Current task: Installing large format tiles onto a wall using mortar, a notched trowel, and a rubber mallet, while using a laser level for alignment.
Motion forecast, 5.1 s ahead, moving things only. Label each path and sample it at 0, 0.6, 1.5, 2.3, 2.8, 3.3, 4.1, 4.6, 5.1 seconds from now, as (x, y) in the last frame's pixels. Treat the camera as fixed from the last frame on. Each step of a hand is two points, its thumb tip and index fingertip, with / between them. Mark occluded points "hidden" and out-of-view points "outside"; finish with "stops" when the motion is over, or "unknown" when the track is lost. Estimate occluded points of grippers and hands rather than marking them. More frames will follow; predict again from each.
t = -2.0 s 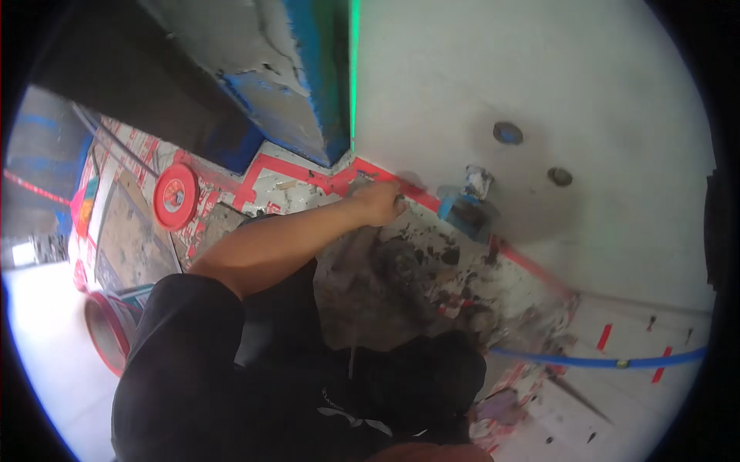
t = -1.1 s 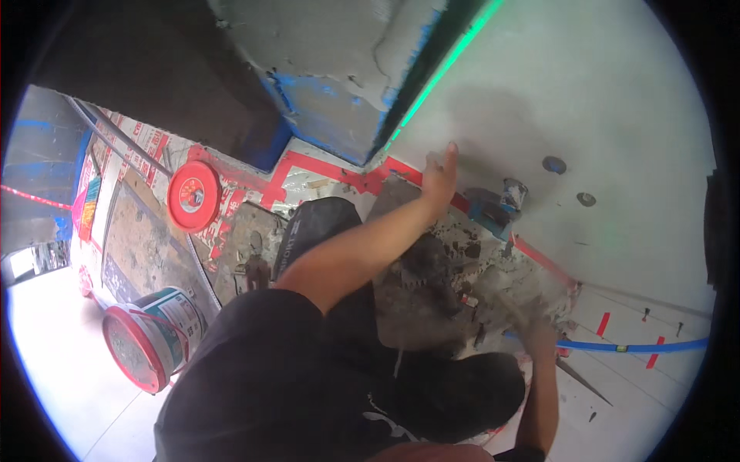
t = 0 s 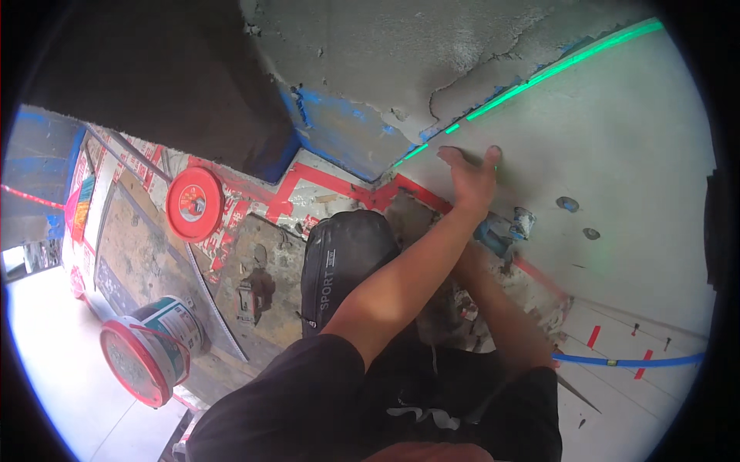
white rubber mallet with wooden handle: hidden (492, 325) (492, 325) (492, 325) (492, 325) (506, 306) (530, 267) (537, 235) (539, 208)
right hand: (448, 252)/(453, 242) (459, 225)/(464, 217) (458, 250)/(461, 245) (476, 254)/(474, 250) (463, 223)/(468, 225) (464, 261)/(477, 262) (544, 284)/(558, 280) (569, 248)/(575, 253) (574, 241)/(580, 238)

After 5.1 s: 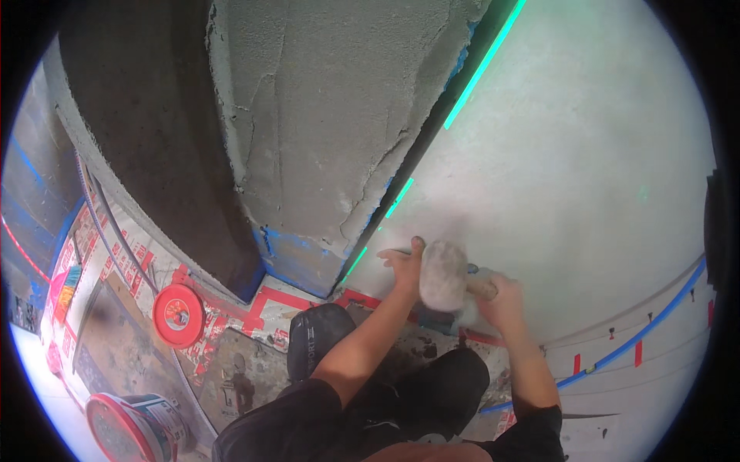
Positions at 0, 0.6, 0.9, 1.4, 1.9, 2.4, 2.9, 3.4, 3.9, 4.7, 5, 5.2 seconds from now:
white rubber mallet with wooden handle: (449, 278) (472, 284) (483, 275) (462, 257) (468, 266) (455, 293) (477, 331) (491, 302) (468, 318) (462, 321) (443, 327) (459, 329)
left hand: (419, 237)/(386, 255) (438, 235)/(410, 203) (432, 230)/(426, 203) (433, 233)/(428, 204) (430, 231)/(421, 201) (413, 218)/(404, 186) (574, 257)/(603, 246) (576, 261)/(603, 251) (560, 286)/(583, 286) (560, 283)/(574, 286) (555, 285)/(568, 290) (557, 290)/(569, 296)
right hand: (480, 289)/(485, 286) (475, 322)/(472, 325) (491, 290)/(493, 291) (479, 286)/(487, 284) (478, 297)/(490, 291) (439, 315)/(447, 305) (468, 329)/(479, 318) (483, 299)/(493, 285) (472, 307)/(481, 300) (472, 313)/(468, 312) (463, 322)/(461, 318) (467, 319)/(464, 315)

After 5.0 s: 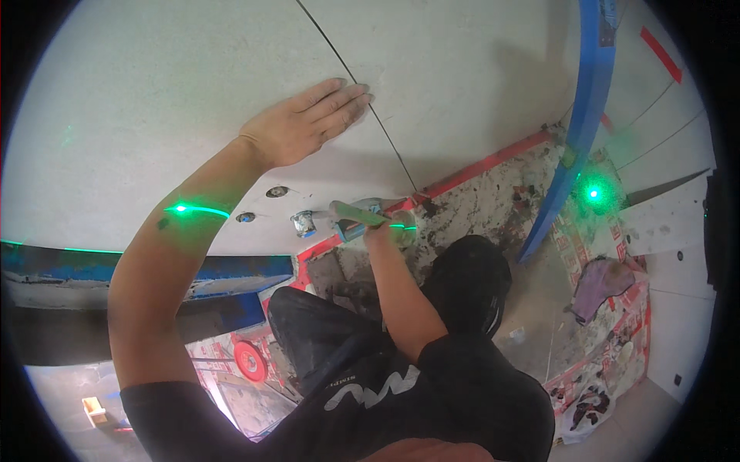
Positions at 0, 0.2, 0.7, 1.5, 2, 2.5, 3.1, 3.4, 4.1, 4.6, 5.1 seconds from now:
white rubber mallet with wooden handle: (379, 219) (406, 204) (383, 202) (317, 226) (290, 252) (276, 242) (256, 229) (260, 229) (123, 179) (153, 205) (227, 176)
left hand: (323, 128)/(361, 102) (335, 128)/(374, 103) (331, 124)/(368, 100) (220, 233)/(248, 242) (217, 215)/(253, 236) (221, 212)/(257, 233) (226, 202)/(261, 222) (228, 193)/(259, 219) (230, 202)/(242, 231) (225, 203)/(244, 229) (222, 203)/(239, 233)
right hand: (392, 200)/(387, 197) (398, 191)/(394, 189) (395, 190)/(394, 190) (350, 253)/(348, 242) (284, 230)/(285, 211) (276, 222)/(279, 216) (259, 231)/(266, 214) (288, 258)/(294, 244) (168, 217)/(173, 194) (172, 237)/(191, 209) (259, 203)/(266, 184)

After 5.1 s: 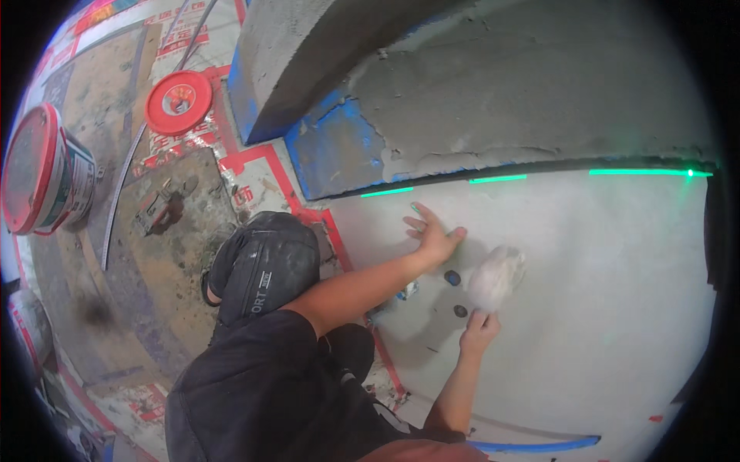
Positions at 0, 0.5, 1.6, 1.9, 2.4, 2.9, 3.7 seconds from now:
white rubber mallet with wooden handle: (495, 281) (508, 274) (323, 264) (333, 241) (323, 257) (379, 323) (518, 265)
left hand: (463, 230)/(413, 207) (466, 233)/(417, 209) (477, 239)/(435, 204) (477, 245)/(433, 205) (475, 239)/(432, 201) (445, 203)/(407, 202) (434, 198)/(391, 198)
right hand: (474, 311)/(475, 306) (490, 303)/(481, 306) (353, 326)/(352, 309) (350, 315)/(349, 299) (363, 304)/(366, 285) (386, 381)/(393, 374) (489, 287)/(493, 277)

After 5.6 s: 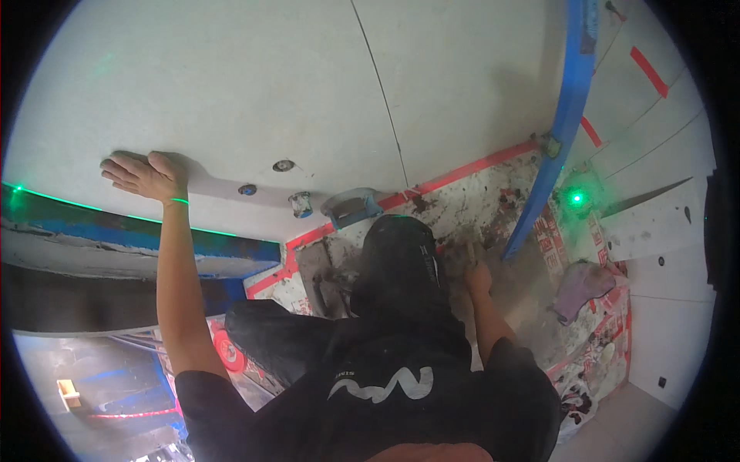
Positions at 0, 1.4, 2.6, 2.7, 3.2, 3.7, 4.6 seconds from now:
white rubber mallet with wooden handle: (467, 244) hidden (302, 263) (293, 254) (304, 271) (293, 286) (296, 244)
left hand: (152, 150)/(111, 154) (157, 156)/(114, 157) (227, 227)/(218, 223) (224, 230)/(215, 229) stops
right hand: (468, 265)/(475, 265) (461, 308)/(466, 303) (332, 280)/(316, 265) (327, 278)/(309, 262) (341, 273)/(322, 265) (326, 298)/(317, 291) (318, 275)/(312, 263)

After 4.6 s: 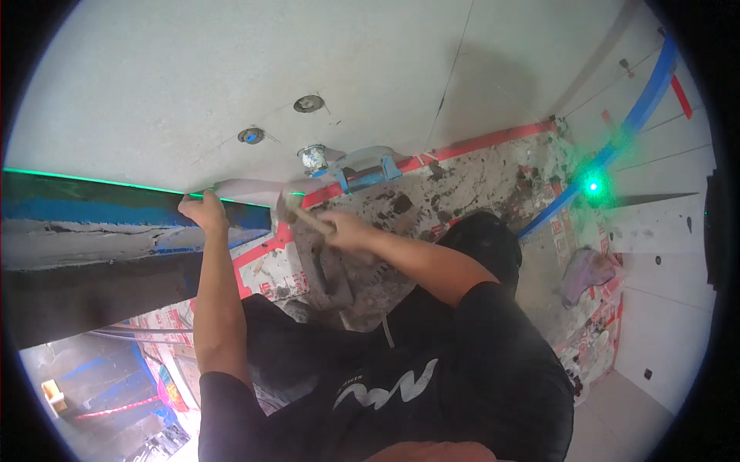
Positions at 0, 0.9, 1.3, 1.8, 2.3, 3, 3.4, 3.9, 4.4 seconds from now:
white rubber mallet with wooden handle: (296, 211) (287, 257) (305, 199) (333, 262) (474, 205) (434, 168) (474, 259) (480, 268) (487, 278)
left hand: (205, 191)/(190, 193) (206, 204)/(192, 200) (205, 194)/(192, 190) (202, 148)/(152, 143) unknown
right hand: (322, 249)/(314, 234) (332, 264)/(332, 257) (341, 245)/(341, 237) (403, 266)/(404, 257) (473, 243)/(482, 237) (449, 202)/(460, 199) (473, 285)/(480, 280) (437, 151)/(435, 152) (368, 176)/(367, 175)

